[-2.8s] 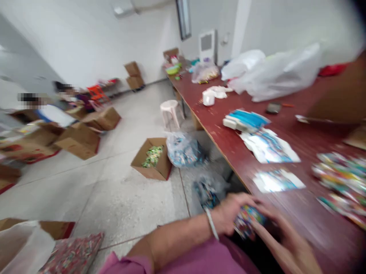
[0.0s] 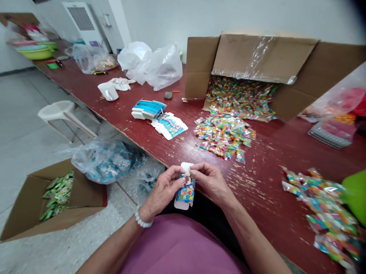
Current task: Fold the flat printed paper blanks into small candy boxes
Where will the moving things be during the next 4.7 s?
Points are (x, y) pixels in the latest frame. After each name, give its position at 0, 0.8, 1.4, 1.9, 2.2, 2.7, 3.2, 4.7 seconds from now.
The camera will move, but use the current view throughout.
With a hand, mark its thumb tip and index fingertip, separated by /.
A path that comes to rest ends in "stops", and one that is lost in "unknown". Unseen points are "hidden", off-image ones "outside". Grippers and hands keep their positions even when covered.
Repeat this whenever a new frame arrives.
blue printed candy box blank: (185, 189) (182, 187) (186, 195) (163, 216) (179, 190) (190, 189) (188, 189) (179, 190)
small clear candy packet: (241, 156) (241, 156) (241, 156) (237, 158) (230, 158) (200, 172) (194, 181) hidden
left hand: (187, 179)/(186, 175) (180, 167)/(190, 186) (190, 185)/(190, 183) (162, 217)/(165, 209) (185, 191)/(185, 186) (196, 193)/(196, 185) (195, 195)/(195, 184) (180, 171)/(187, 174)
right hand: (191, 170)/(192, 170) (185, 170)/(186, 174) (217, 161)/(213, 158) (236, 155)/(241, 155) (233, 155)/(234, 159) (204, 170)/(206, 173) (197, 177)/(199, 181) (187, 183)/(186, 182)

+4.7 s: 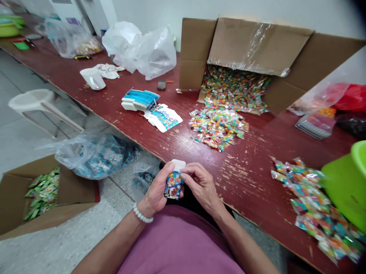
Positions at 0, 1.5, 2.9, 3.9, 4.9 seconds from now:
blue printed candy box blank: (174, 183) (145, 174) hidden hidden hidden
blue printed candy box blank: hidden hidden hidden (160, 119) (191, 174)
fanned pile of flat printed blanks: (164, 117) (164, 117) (165, 125) (168, 139) (172, 137)
left hand: (175, 164)/(182, 167) (141, 162)/(144, 158) (171, 111)/(161, 110) (166, 113)/(163, 113) (199, 178)/(199, 169)
right hand: (183, 175)/(182, 175) (187, 170)/(189, 159) (191, 165)/(188, 162) (191, 168)/(188, 165) (206, 164)/(202, 161)

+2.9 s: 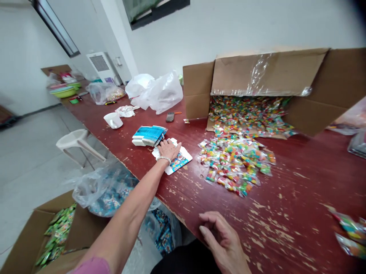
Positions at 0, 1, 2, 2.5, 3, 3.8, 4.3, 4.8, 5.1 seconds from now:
blue printed candy box blank: hidden (168, 152) (201, 253) (200, 269) (201, 260) (196, 266) (196, 242) (201, 252) outside
fanned pile of flat printed blanks: (174, 158) (178, 173) (179, 179) stops
left hand: (180, 143)/(170, 143) (174, 147)/(172, 146) (213, 267)/(214, 240) outside outside/(217, 273) outside (220, 266)/(211, 256) (210, 258)/(198, 220) (205, 251)/(204, 239)
right hand: (203, 224)/(199, 219) (204, 227)/(199, 220) (221, 241)/(216, 227) (214, 251)/(207, 233) (204, 251)/(211, 227) outside (205, 240)/(206, 245) (209, 239)/(209, 226) (209, 244)/(210, 232)

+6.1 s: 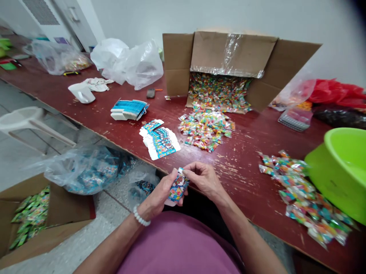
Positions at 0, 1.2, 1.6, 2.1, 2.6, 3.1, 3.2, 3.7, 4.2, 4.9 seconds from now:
blue printed candy box blank: (178, 187) (158, 194) (177, 185) (171, 186) (170, 190) (169, 190) (169, 190) (165, 189) (150, 178) (142, 196)
small clear candy packet: hidden (216, 149) (186, 173) hidden hidden hidden hidden hidden hidden hidden
left hand: (178, 168)/(186, 186) (165, 192)/(161, 187) (183, 188)/(181, 179) (171, 169)/(181, 175) (173, 174)/(178, 174) (168, 166)/(182, 172) (168, 166)/(181, 174) (168, 171)/(176, 169) (149, 163)/(156, 161) (138, 182)/(139, 178)
right hand: (182, 171)/(183, 173) (217, 148)/(214, 149) (189, 171)/(187, 170) (182, 178)/(177, 182) (176, 176)/(175, 176) (173, 178)/(171, 176) (173, 177)/(171, 178) (168, 179)/(168, 182) (149, 193)/(149, 165) (159, 186)/(163, 162)

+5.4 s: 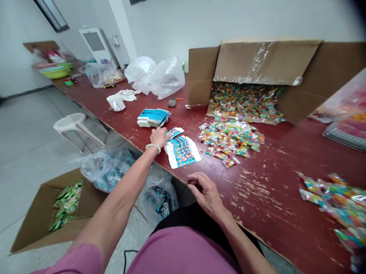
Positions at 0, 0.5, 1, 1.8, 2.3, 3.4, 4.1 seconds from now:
blue printed candy box blank: hidden (163, 123) (196, 163) (198, 200) (195, 193) (195, 193) (199, 190)
blue printed candy box blank: (173, 133) (167, 126) (207, 175) (217, 178) stops
left hand: (173, 135)/(170, 132) (174, 128)/(167, 127) (197, 167)/(196, 171) (208, 217)/(210, 215) (202, 211)/(203, 213) (211, 201)/(206, 198) (201, 191)/(188, 171)
right hand: (191, 185)/(188, 181) (193, 182)/(191, 178) (212, 170)/(217, 159) (201, 184)/(199, 168) (198, 195)/(199, 188) (201, 185)/(201, 187) (206, 181)/(210, 173)

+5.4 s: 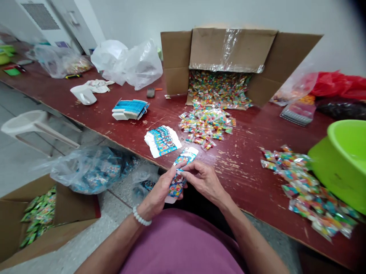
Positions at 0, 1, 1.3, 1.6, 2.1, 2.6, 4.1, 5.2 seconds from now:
blue printed candy box blank: (176, 185) (174, 192) (157, 203) (162, 185) (174, 182) (172, 181) (171, 188) (164, 183)
small clear candy packet: hidden (207, 142) (208, 146) (182, 164) (178, 174) hidden hidden hidden
left hand: (177, 166)/(185, 163) (181, 185)/(179, 183) (157, 206)/(159, 195) (168, 186)/(164, 182) (183, 185)/(184, 174) (183, 183)/(186, 173) (171, 165)/(179, 170) (165, 166)/(172, 163)
right hand: (182, 173)/(182, 174) (206, 143)/(208, 141) (208, 141)/(210, 143) (185, 161)/(188, 160) (180, 169)/(181, 172) (180, 172)/(177, 175) (177, 174)/(176, 175) (166, 181)/(169, 168)

